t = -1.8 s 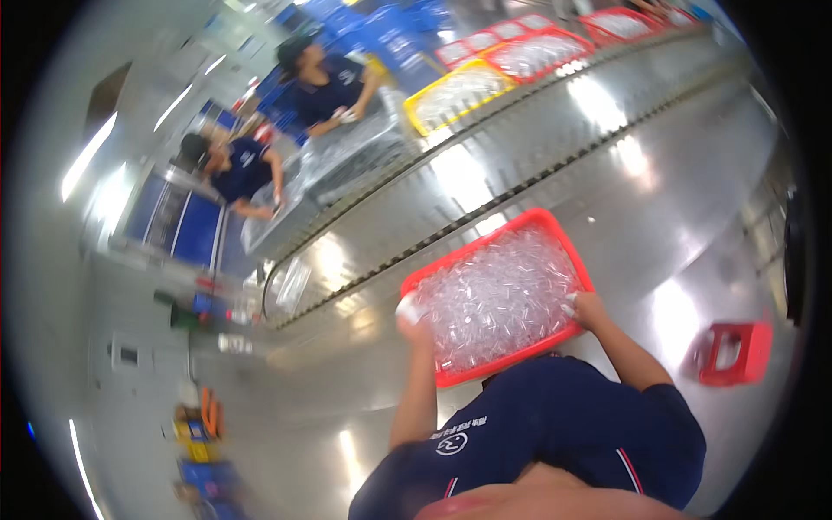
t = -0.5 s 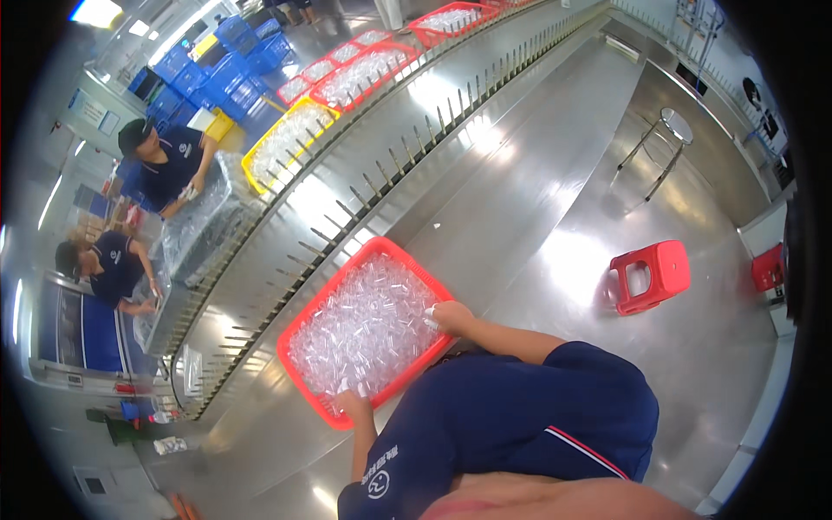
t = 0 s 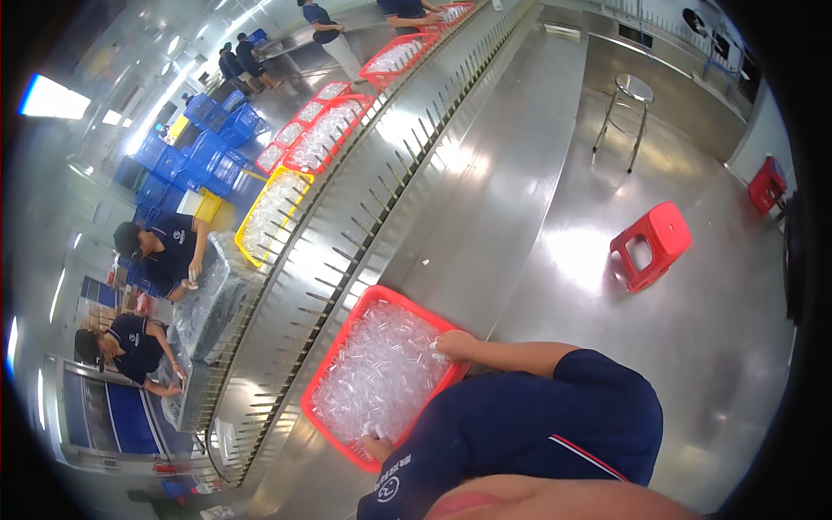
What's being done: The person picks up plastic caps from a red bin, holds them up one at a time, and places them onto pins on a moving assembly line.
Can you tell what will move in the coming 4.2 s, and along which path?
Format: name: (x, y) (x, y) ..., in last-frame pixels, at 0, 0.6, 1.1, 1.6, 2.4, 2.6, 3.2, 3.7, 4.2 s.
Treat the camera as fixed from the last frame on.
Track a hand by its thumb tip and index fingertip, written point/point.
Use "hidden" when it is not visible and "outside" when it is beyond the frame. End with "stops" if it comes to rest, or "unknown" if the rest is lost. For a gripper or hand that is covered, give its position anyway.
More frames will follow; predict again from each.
red plastic bin of clear caps: (383, 377) (392, 372) (359, 382) (351, 387) (340, 394) (338, 394) (333, 397) stops
left hand: (379, 427)/(370, 424) (355, 406)/(357, 407) (326, 410)/(330, 410) (319, 412)/(326, 408) (310, 437)/(307, 436) (315, 450)/(314, 451) (322, 450)/(321, 450) stops
right hand: (437, 357)/(443, 351) (446, 351)/(446, 344) (411, 365)/(410, 358) (400, 371)/(403, 363) (390, 380)/(387, 372) (387, 382)/(384, 374) (382, 384)/(380, 376) (376, 388)/(377, 380) (374, 392)/(373, 382)

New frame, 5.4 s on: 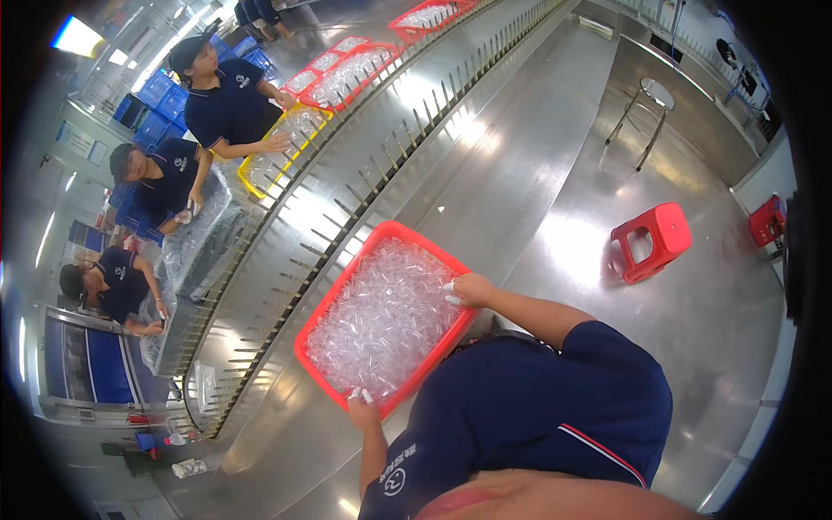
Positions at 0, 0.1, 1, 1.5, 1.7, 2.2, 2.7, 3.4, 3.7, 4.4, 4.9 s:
red plastic bin of clear caps: (383, 317) (383, 317) (382, 322) (380, 325) (378, 328) stops
right hand: (451, 300)/(447, 290) (450, 299)/(447, 291) (448, 304)/(445, 294) (447, 307)/(443, 298) (446, 309)/(443, 299) (445, 311)/(441, 303) stops

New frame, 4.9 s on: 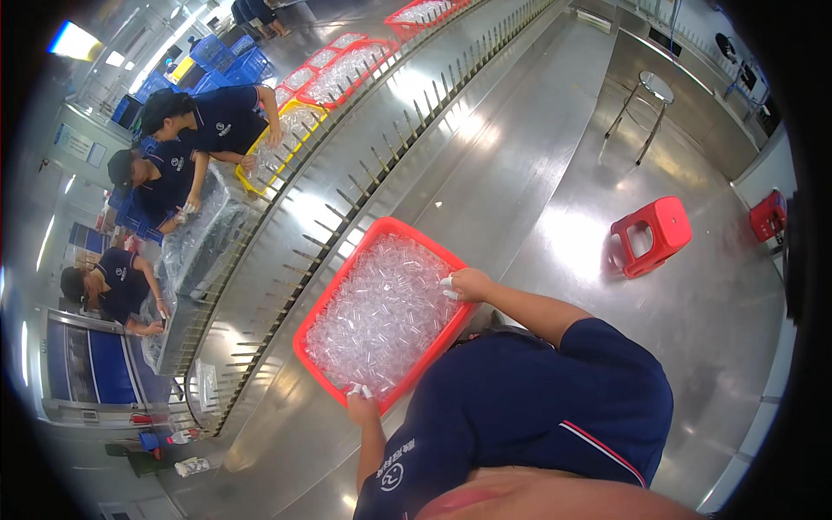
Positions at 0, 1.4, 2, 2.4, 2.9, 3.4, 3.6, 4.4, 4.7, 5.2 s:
red plastic bin of clear caps: (383, 313) (382, 315) (381, 316) (380, 317) (380, 316) (377, 318) (370, 328) (352, 361) (346, 370) (339, 380)
left hand: (365, 388)/(359, 387) (362, 389)/(357, 388) (362, 390)/(358, 392) (362, 391)/(358, 392) (362, 391)/(358, 391) (361, 391)/(357, 391) (357, 393)/(354, 392) (341, 416)/(337, 415) (337, 424)/(333, 423) (331, 431)/(328, 430)
right hand: (448, 294)/(445, 284) (445, 295)/(442, 288) (445, 297)/(442, 289) (444, 298)/(440, 290) (444, 298)/(441, 289) (442, 300)/(439, 292) (436, 307)/(434, 299) (409, 345)/(409, 337) (401, 357)/(400, 349) (390, 370)/(390, 362)

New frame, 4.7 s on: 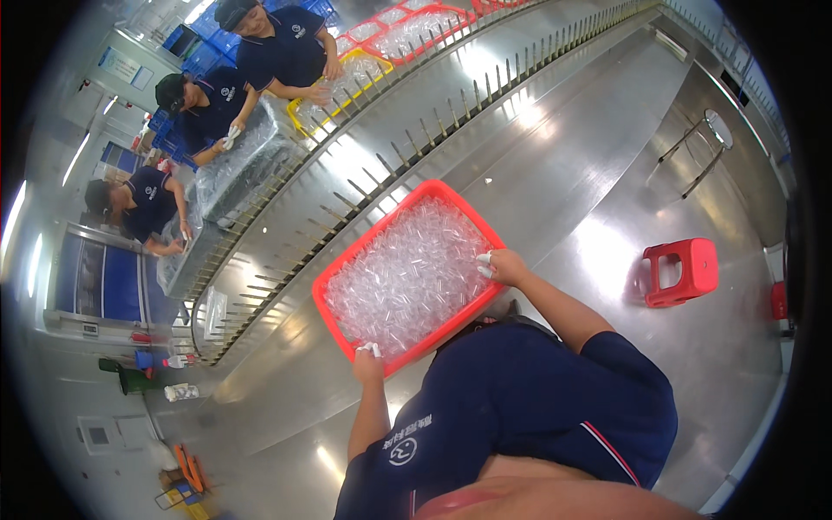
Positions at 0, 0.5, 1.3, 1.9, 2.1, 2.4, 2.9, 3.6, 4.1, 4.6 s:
red plastic bin of clear caps: (410, 278) (396, 290) (378, 305) (366, 314) (365, 315) (364, 315) (366, 312) (367, 313) (366, 313) (364, 320)
left hand: (375, 346)/(370, 345) (364, 356)/(359, 354) (347, 366)/(345, 365) (338, 373)/(335, 371) (337, 373)/(334, 371) (336, 373)/(334, 371) (338, 371)/(336, 370) (339, 372)/(336, 370) (337, 372)/(334, 371) (315, 374)/(318, 375)
right hand: (482, 269)/(482, 261) (466, 283)/(466, 275) (445, 300)/(445, 291) (431, 310)/(431, 303) (429, 311)/(429, 304) (429, 311)/(428, 303) (431, 308)/(431, 300) (431, 308)/(431, 300) (429, 309)/(429, 301) (424, 316)/(424, 308)

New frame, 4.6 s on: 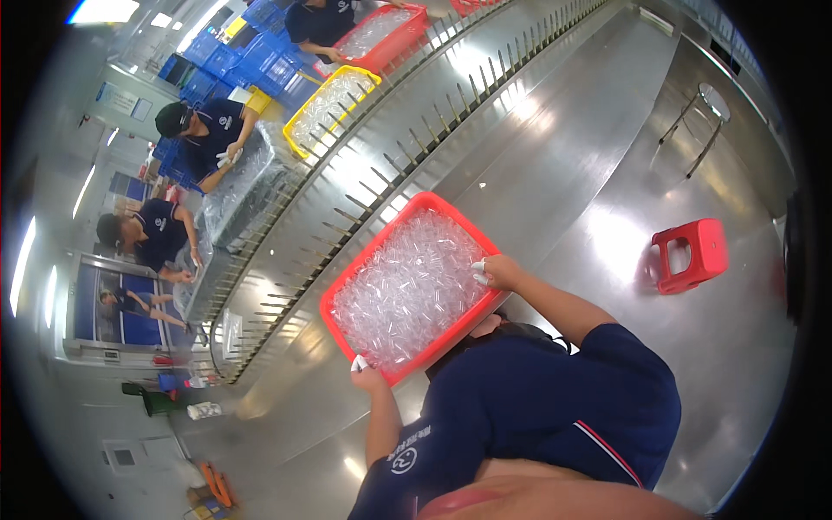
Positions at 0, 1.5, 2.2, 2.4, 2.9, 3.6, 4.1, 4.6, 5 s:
red plastic bin of clear caps: (413, 287) (417, 299) (404, 314) (397, 319) (392, 326) (371, 343) (359, 356) (336, 377) (323, 363)
yellow plastic bin of clear caps: (331, 110) (331, 110) (331, 110) (331, 110) (331, 110) (331, 110) (331, 110) (342, 80) (327, 83)
left hand: (362, 354)/(365, 355) (398, 367)/(392, 370) (383, 379)/(375, 373) (379, 382)/(372, 377) (372, 389)/(367, 384) (351, 401)/(347, 396) (332, 413)/(330, 411) (306, 409)/(309, 409) (300, 374)/(299, 371)
right hand: (478, 275)/(477, 268) (482, 293)/(485, 287) (468, 310)/(471, 305) (459, 318)/(464, 312) (450, 329)/(454, 324) (419, 348)/(423, 341) (349, 261)/(353, 249) (320, 94)/(327, 89) (311, 93)/(312, 88)

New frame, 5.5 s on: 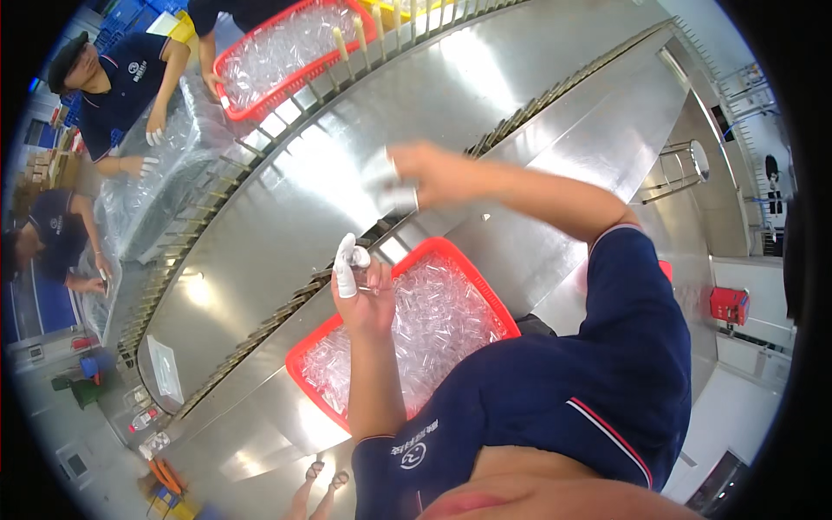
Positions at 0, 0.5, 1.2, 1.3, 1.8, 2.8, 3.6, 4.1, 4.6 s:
handful of clear plastic caps: (365, 277) (377, 289) (403, 339) (401, 334) (361, 328) (337, 336) (333, 362) (348, 380) (349, 385)
clear plastic cap: hidden (365, 224) (360, 129) (375, 85) (282, 43) (237, 123) hidden hidden hidden
left hand: (334, 267)/(347, 244) (366, 275)/(372, 265) (410, 329)/(409, 325) (407, 329)/(404, 319) (370, 320)/(362, 317) (336, 327)/(338, 316) (332, 364)/(321, 343) (352, 379)/(345, 376) (360, 390)/(354, 378)
right hand: (387, 191)/(366, 177) (370, 241)/(358, 224) (365, 136)/(364, 121) (362, 93)/(368, 86) (286, 56)/(285, 51) (245, 134)/(245, 126) (245, 227)/(244, 223) (393, 333)/(378, 327) (381, 328)/(375, 320)

